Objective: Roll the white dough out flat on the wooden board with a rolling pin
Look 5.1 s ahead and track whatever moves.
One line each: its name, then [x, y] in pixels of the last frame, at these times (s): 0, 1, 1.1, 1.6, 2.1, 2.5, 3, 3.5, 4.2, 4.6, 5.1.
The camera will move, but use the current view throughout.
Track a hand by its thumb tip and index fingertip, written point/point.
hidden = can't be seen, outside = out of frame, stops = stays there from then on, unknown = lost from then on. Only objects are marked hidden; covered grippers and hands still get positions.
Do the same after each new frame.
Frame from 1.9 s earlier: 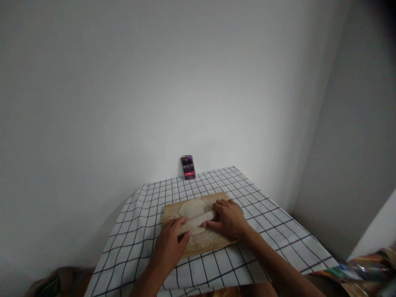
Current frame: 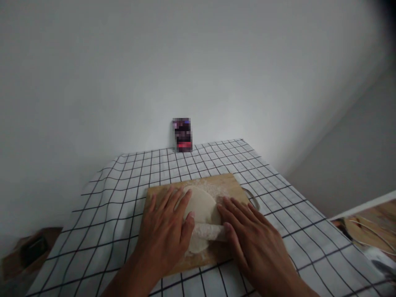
pale wooden rolling pin: [208, 232] [202, 216] [201, 217] [201, 224] [204, 227] [204, 215] [207, 244] [204, 206] [207, 211] [194, 199] [200, 202]
left hand: [189, 214]/[191, 193] [186, 202]/[183, 188] [186, 201]/[182, 187] [187, 212]/[185, 196] [189, 223]/[189, 204] [188, 199]/[186, 187] [187, 238]/[188, 210] [189, 195]/[187, 184] [198, 212]/[191, 195] [185, 192]/[184, 190] [193, 203]/[187, 191]
right hand: [226, 224]/[215, 206] [215, 196]/[209, 191] [215, 196]/[208, 190] [217, 205]/[210, 199] [222, 212]/[212, 205] [217, 194]/[213, 194] [226, 243]/[216, 222] [211, 182]/[212, 186] [212, 186]/[211, 189] [198, 172]/[200, 176] [202, 176]/[203, 182]

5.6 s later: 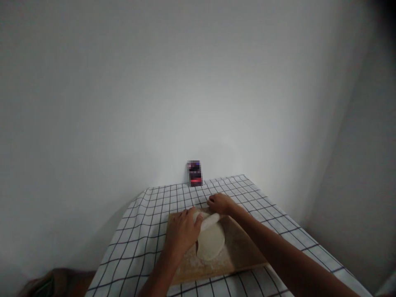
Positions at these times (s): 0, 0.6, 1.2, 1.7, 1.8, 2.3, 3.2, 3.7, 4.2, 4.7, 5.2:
pale wooden rolling pin: [207, 223] [210, 225] [203, 218] [212, 229] [214, 236] [221, 231] [240, 229] [238, 233] [241, 233] [241, 232] [242, 231]
flat white dough: [210, 238] [210, 238] [210, 238] [210, 238] [210, 238] [210, 238] [204, 231] [193, 234] [200, 235] [210, 236] [208, 229]
left hand: [200, 215]/[196, 211] [206, 218]/[202, 216] [196, 208]/[193, 209] [209, 234]/[203, 219] [213, 248]/[207, 226] [193, 272]/[198, 255] [224, 243]/[222, 230] [203, 246]/[199, 226] [204, 250]/[202, 228] [204, 253]/[212, 228] [216, 246]/[221, 227]
right hand: [208, 201]/[211, 206] [213, 205]/[214, 211] [206, 196]/[210, 203] [221, 214]/[219, 216] [223, 221]/[224, 225] [238, 210]/[239, 230] [246, 210]/[248, 229] stops

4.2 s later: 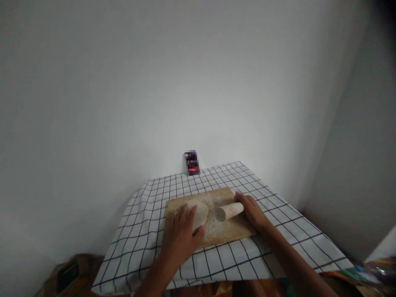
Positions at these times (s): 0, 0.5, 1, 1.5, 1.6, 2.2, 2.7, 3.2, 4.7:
pale wooden rolling pin: [230, 211] [230, 210] [231, 209] [234, 209] [223, 215] [202, 215] [202, 216] [202, 224] [202, 208]
flat white dough: [194, 214] [203, 215] [200, 210] stops
left hand: [198, 228]/[197, 210] [199, 230]/[206, 209] [208, 223]/[214, 207] [206, 215]/[210, 205] [197, 213]/[201, 206] [186, 204]/[187, 197] [187, 201]/[190, 195] [187, 211]/[191, 202] [189, 194]/[190, 191]
right hand: [234, 191]/[238, 207] [235, 189]/[238, 207] [235, 190]/[238, 206] [235, 190]/[238, 208] [230, 192]/[235, 210] [214, 201]/[216, 203] [215, 199]/[212, 199] [216, 215]/[213, 207] [208, 189]/[209, 188]

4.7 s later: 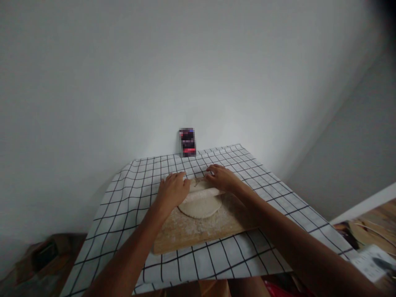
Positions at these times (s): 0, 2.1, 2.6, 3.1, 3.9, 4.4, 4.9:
pale wooden rolling pin: [199, 195] [201, 194] [194, 187] [199, 193] [197, 193] [198, 187] [204, 195]
left hand: [185, 179]/[185, 175] [193, 185]/[193, 182] [185, 171]/[184, 179] unknown
right hand: [207, 174]/[207, 172] [206, 177]/[209, 183] [202, 169]/[205, 172] [211, 182]/[208, 180] [213, 180]/[212, 179] [206, 168]/[208, 174] [214, 184]/[210, 180]

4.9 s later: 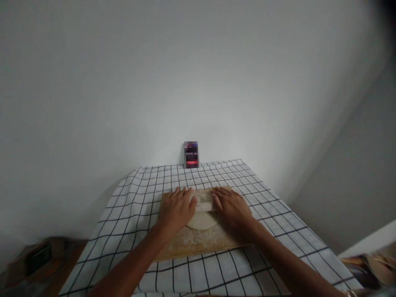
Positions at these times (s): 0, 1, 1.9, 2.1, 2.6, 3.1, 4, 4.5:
pale wooden rolling pin: [204, 207] [198, 193] [205, 219] [204, 224] [203, 215] [204, 216] [204, 220] [206, 224]
right hand: [214, 197]/[211, 193] [206, 176]/[207, 180] [218, 216]/[213, 212] [217, 220]/[213, 220] [218, 206]/[214, 202] [215, 204]/[215, 207] stops

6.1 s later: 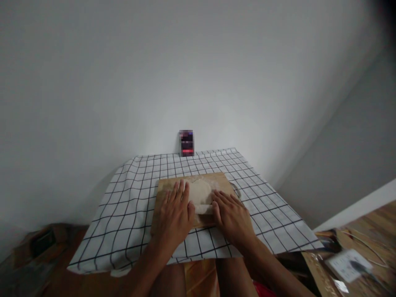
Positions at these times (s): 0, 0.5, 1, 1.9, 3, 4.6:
pale wooden rolling pin: [202, 210] [200, 200] [201, 196] [202, 202] [196, 194] [197, 187]
left hand: [189, 197]/[189, 180] [190, 191]/[188, 178] [191, 188]/[189, 177] [193, 194]/[192, 182] [192, 176]/[191, 169] [188, 179]/[186, 179]
right hand: [213, 197]/[208, 192] [211, 190]/[207, 187] [210, 186]/[207, 183] [211, 191]/[207, 186] [207, 186]/[205, 185] [202, 173]/[203, 179]

